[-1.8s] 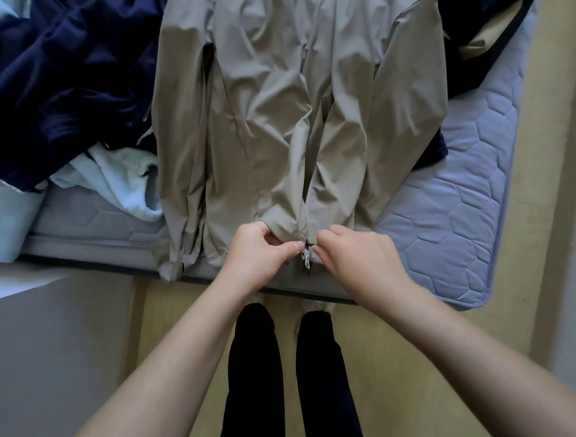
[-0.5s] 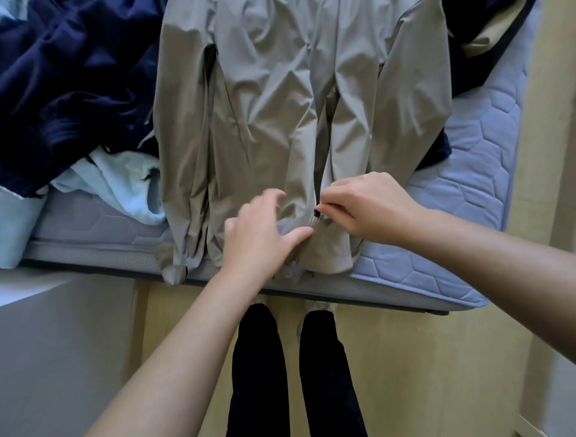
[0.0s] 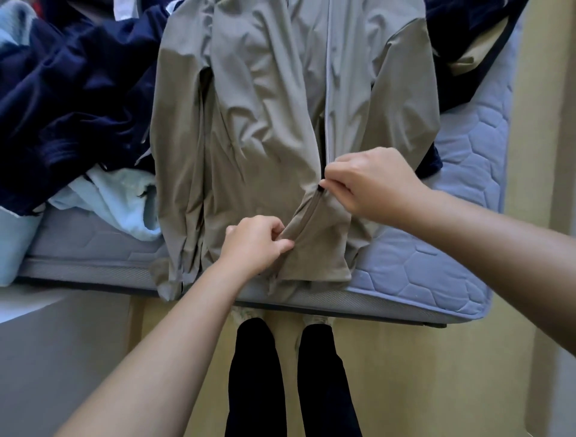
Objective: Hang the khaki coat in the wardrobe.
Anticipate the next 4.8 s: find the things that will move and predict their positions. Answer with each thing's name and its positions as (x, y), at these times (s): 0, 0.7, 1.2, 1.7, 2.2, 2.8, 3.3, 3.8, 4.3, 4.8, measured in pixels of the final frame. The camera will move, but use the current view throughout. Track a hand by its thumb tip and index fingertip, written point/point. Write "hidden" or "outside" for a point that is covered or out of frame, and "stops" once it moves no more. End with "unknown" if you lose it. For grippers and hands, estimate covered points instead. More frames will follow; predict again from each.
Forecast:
khaki zip-up coat: (290, 135) (294, 121) (294, 125) (295, 130) (298, 118) (310, 148) (317, 136) hidden hidden hidden
left hand: (295, 237)/(283, 239) (306, 198)/(292, 200) (301, 204)/(285, 204) (297, 187)/(283, 192) (333, 150)/(319, 149) (336, 73)/(310, 95) (312, 40)/(345, 6) unknown
right hand: (322, 178)/(342, 188) (329, 141)/(347, 153) (336, 132)/(358, 144) (352, 122)/(370, 137) (352, 121)/(372, 134) (345, 126)/(358, 138) (333, 37)/(339, 62) unknown

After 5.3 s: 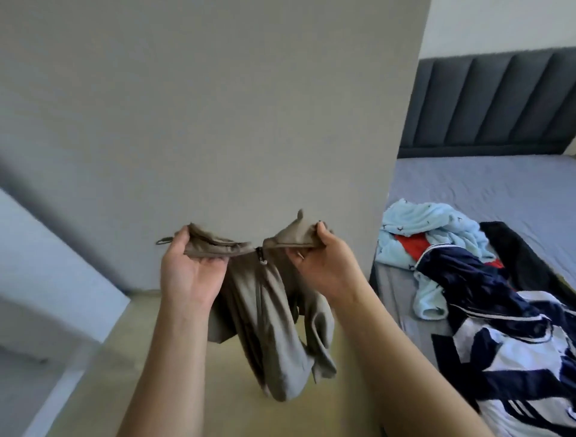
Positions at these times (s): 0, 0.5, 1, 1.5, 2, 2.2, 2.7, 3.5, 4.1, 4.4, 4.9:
khaki zip-up coat: (270, 302) outside outside outside outside outside outside outside outside outside outside
left hand: (191, 225)/(196, 221) outside outside outside outside outside unknown
right hand: (312, 224)/(300, 220) outside outside outside outside outside outside outside outside outside outside

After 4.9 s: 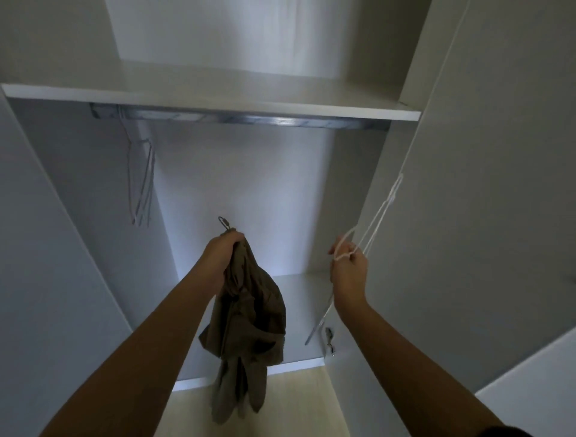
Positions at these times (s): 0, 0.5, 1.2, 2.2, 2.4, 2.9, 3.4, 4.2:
khaki zip-up coat: (245, 324) (306, 347) (279, 332) (307, 294) (301, 263) (296, 228) (296, 204) (291, 215)
white wire hanger: (356, 257) (377, 235) (298, 294) (331, 211) (319, 190) (309, 171) (304, 147) (304, 151)
left hand: (242, 237)/(244, 245) (286, 218)/(291, 226) (256, 203)/(252, 207) (268, 197)/(268, 203) (259, 186)/(262, 193) (276, 173)/(276, 178) (273, 145)/(274, 150) (271, 161)/(272, 164)
right hand: (339, 241)/(331, 254) (392, 234)/(381, 255) (320, 312)/(319, 332) (329, 209)/(330, 221) (320, 191)/(319, 201) (312, 173)/(309, 178) (309, 142)/(306, 149) (305, 211)/(304, 214)

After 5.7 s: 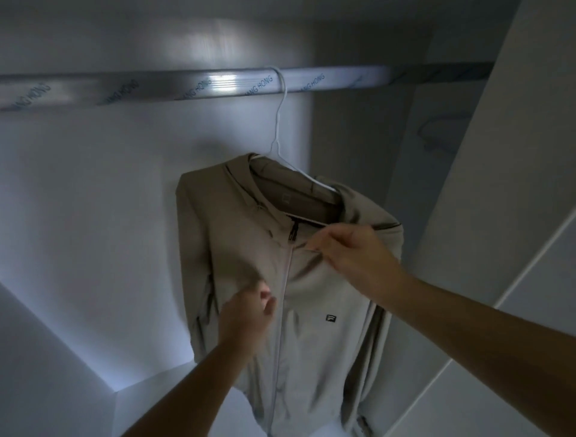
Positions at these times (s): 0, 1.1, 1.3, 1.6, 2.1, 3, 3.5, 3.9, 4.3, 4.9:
khaki zip-up coat: (292, 302) (310, 284) (313, 283) (301, 281) (285, 282) (301, 290) (307, 280) (291, 290) (283, 287) (331, 315)
left hand: (275, 293)/(272, 293) (337, 204)/(319, 217) (325, 181)/(325, 189) (293, 160)/(294, 176) (283, 171)/(283, 183) (281, 171)/(265, 159) (205, 169)/(193, 168) (171, 213)/(169, 217) (246, 188)/(243, 179) (340, 250)/(334, 211)
right hand: (314, 237)/(303, 246) (348, 161)/(354, 170) (350, 169)/(340, 174) (334, 222)/(350, 242) (333, 240)/(322, 253) (292, 199)/(300, 165) (337, 192)/(316, 187) (335, 195)/(308, 192) (320, 198)/(305, 192) (396, 276)/(391, 231)

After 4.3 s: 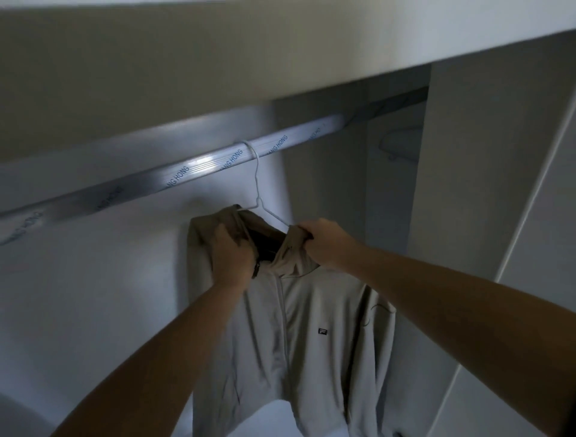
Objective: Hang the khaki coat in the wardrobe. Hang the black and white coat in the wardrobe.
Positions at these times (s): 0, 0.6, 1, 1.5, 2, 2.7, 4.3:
khaki zip-up coat: (292, 324) (344, 347) (344, 347) hidden hidden hidden hidden
left hand: (238, 241)/(233, 232) (339, 294)/(325, 256) unknown
right hand: (309, 238)/(294, 234) (394, 308)/(379, 264) unknown

